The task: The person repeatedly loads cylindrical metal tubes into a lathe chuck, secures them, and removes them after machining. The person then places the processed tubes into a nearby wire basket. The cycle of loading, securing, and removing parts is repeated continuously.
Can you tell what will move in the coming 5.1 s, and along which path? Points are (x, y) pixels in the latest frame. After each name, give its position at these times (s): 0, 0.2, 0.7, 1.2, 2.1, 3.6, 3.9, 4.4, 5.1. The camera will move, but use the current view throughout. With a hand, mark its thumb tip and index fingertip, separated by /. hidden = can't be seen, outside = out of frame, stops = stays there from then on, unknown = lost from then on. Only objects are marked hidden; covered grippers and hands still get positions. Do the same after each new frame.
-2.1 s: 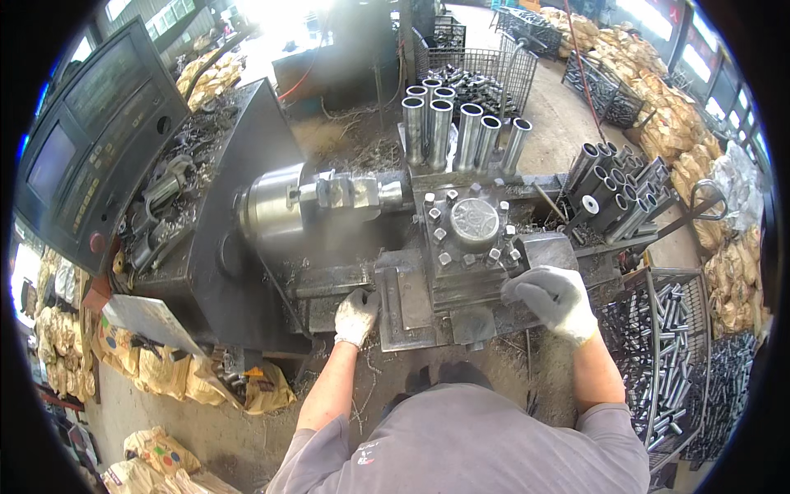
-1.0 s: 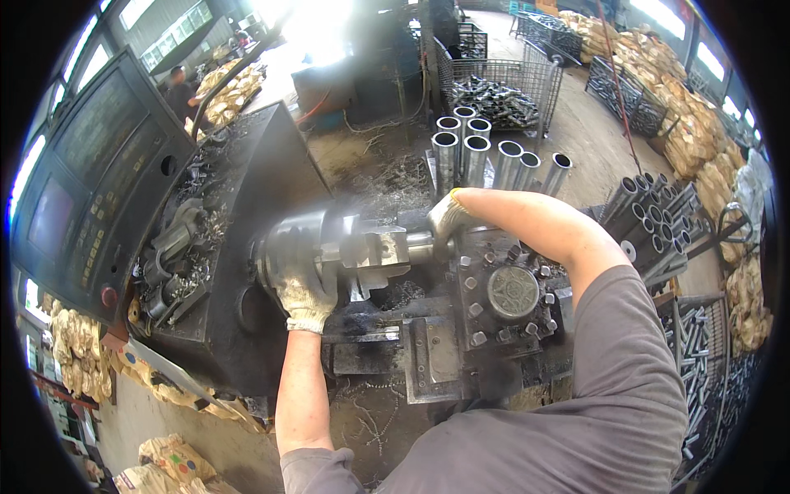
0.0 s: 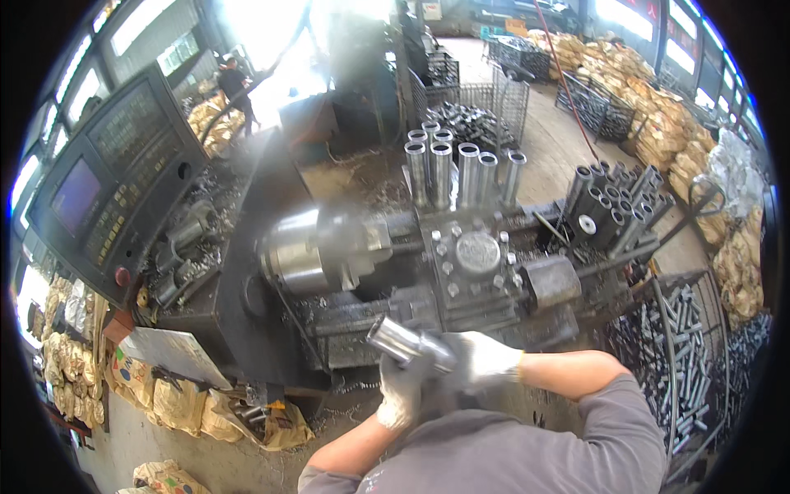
flared steel tube: (413, 346) (406, 356) (474, 344) (495, 332) stops
flared steel tube: (468, 175) (468, 175) (468, 175) (468, 175) (352, 331) (398, 246) (399, 240) (397, 236) (396, 234)
split steel sleeve half: (395, 346) (389, 349) (389, 376) (381, 362) (339, 341) hidden hidden hidden hidden
split steel sleeve half: (400, 335) (395, 342) (423, 351) (423, 351) hidden hidden hidden hidden hidden
left hand: (427, 351)/(413, 322) (405, 340)/(408, 335) (366, 349)/(390, 349) (337, 350)/(385, 330) (343, 320)/(336, 298) (357, 349)/(348, 333) (269, 430)/(287, 425) (261, 417)/(269, 419) (156, 254)/(132, 234)
right hand: (431, 385)/(424, 347) (426, 384)/(430, 377) (457, 374)/(458, 349) (534, 247)/(529, 234) (378, 342)/(374, 307) (410, 258)/(407, 240) (403, 253)/(404, 244) (403, 250)/(403, 233) (615, 298)/(576, 295)

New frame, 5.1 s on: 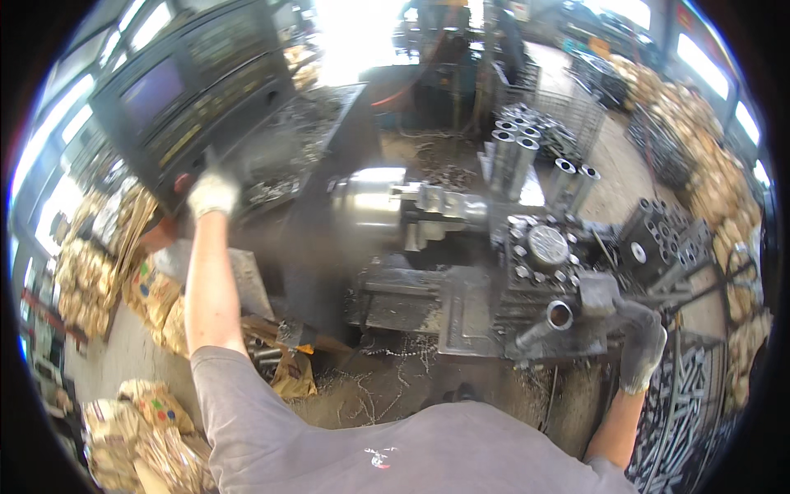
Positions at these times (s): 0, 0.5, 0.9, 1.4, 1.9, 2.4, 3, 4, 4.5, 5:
flared steel tube: (546, 326) (546, 326) (507, 361) outside hidden hidden hidden hidden hidden hidden
left hand: (227, 171)/(205, 146) (388, 394)/(386, 391) outside outside outside outside unknown
right hand: (657, 316)/(623, 306) (566, 354)/(575, 314) (495, 358)/(499, 338) outside unknown

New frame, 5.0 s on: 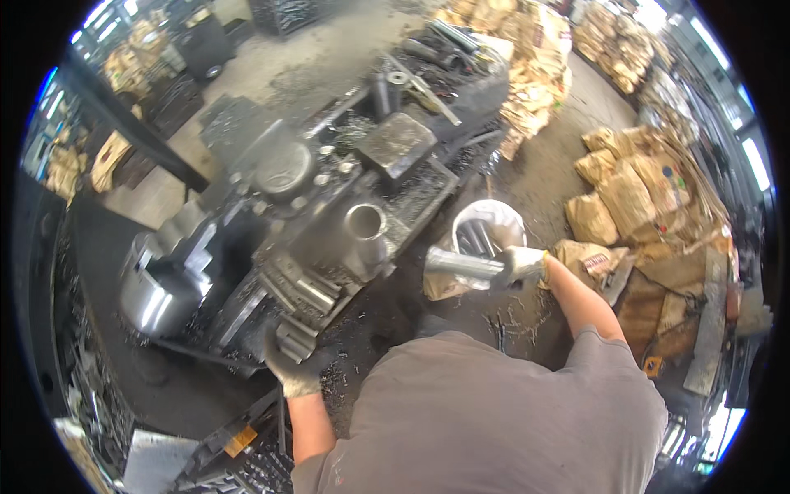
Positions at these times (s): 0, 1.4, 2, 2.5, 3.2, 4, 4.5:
flared steel tube: (367, 237) (207, 274) (225, 198) (213, 202) (170, 231) hidden hidden
split steel sleeve half: (295, 340) (233, 288) hidden hidden hidden hidden hidden
split steel sleeve half: (316, 291) (237, 273) hidden hidden hidden hidden hidden
left hand: (270, 325)/(287, 313) (184, 314)/(194, 255) (174, 262)/(141, 238) (256, 452)/(266, 448) (143, 374)/(121, 363) (346, 423)/(343, 423) (609, 355)/(617, 347)
right hand: (497, 291)/(495, 284) (246, 318)/(237, 265) (261, 194)/(245, 183) (237, 214)/(232, 206) (302, 313)/(266, 306) (336, 419)/(320, 422) outside

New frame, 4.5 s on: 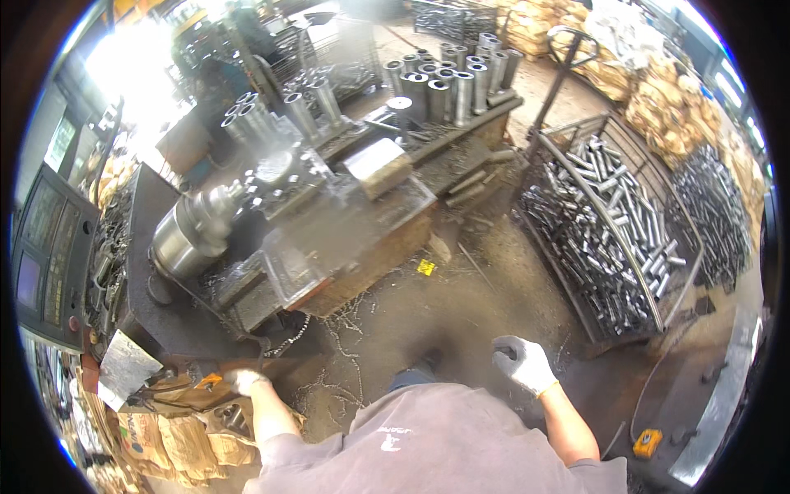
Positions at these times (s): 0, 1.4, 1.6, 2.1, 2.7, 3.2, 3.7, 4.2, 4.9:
flared steel tube: hidden hidden (588, 201) (588, 151) (396, 384) (298, 337) (260, 240) (264, 231) (264, 231)
flared steel tube: hidden hidden hidden (583, 197) (594, 144) (364, 60) (284, 114) (275, 113) (275, 113)
left hand: (249, 366)/(237, 368) (584, 201)/(587, 191) (586, 208)/(586, 196) (586, 162)/(580, 166) (414, 390)/(393, 399) (316, 331)/(300, 337) (290, 241)/(272, 238) (240, 244)/(218, 224) (195, 231)/(168, 217)
right hand: (499, 357)/(499, 345) (595, 190)/(595, 204) (590, 195)/(589, 207) (578, 198)/(577, 202) (602, 149)/(603, 149) (387, 46)/(388, 47) (277, 108)/(283, 101) (297, 174)/(295, 171) (260, 200)/(261, 194)

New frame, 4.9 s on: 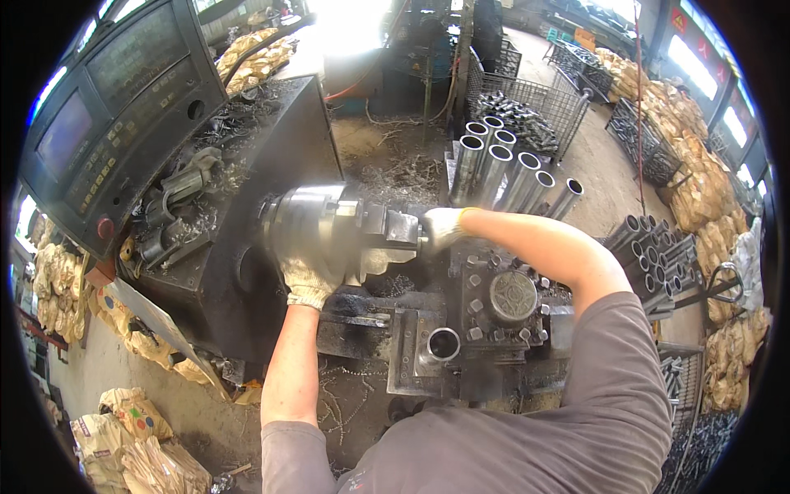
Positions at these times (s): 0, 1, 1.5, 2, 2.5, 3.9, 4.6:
flared steel tube: (422, 231) (383, 394) (469, 412) (511, 381) stops
flared steel tube: (438, 348) (438, 348) (438, 348) (391, 341) (367, 372) (426, 228) (429, 234)
split steel sleeve half: hidden (372, 372) (381, 395) (350, 342) (350, 364) hidden hidden
split steel sleeve half: hidden (377, 363) (409, 376) (409, 376) (392, 350) hidden hidden
left hand: (336, 246)/(311, 205) (395, 378)/(398, 364) (373, 374)/(383, 364) (367, 324)/(365, 307) (317, 345)/(359, 329) (231, 379)/(243, 389) (152, 202)/(131, 173)
right hand: (429, 259)/(428, 243) (403, 418)/(421, 381) (455, 407)/(455, 392) (438, 415)/(446, 396) (384, 381)/(402, 369) (428, 255)/(427, 239) (603, 359)/(607, 332)

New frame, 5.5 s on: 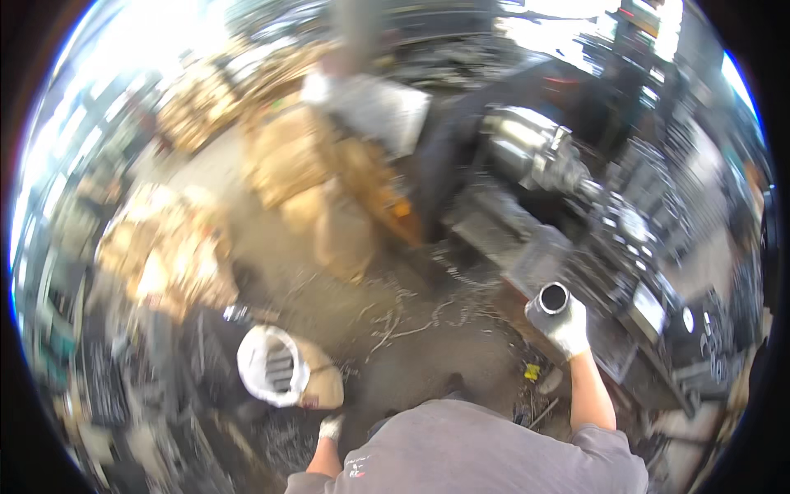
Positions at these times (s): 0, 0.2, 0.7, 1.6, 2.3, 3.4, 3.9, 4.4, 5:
flared steel tube: (549, 305) (366, 362) (228, 478) outside outside outside outside outside outside
left hand: (347, 414)/(343, 413) (349, 454)/(351, 456) outside outside unknown
right hand: (529, 304)/(538, 295) (362, 372)/(363, 355) (238, 486)/(229, 479) outside outside outside (273, 488)/(271, 481) (223, 457)/(208, 444) outside

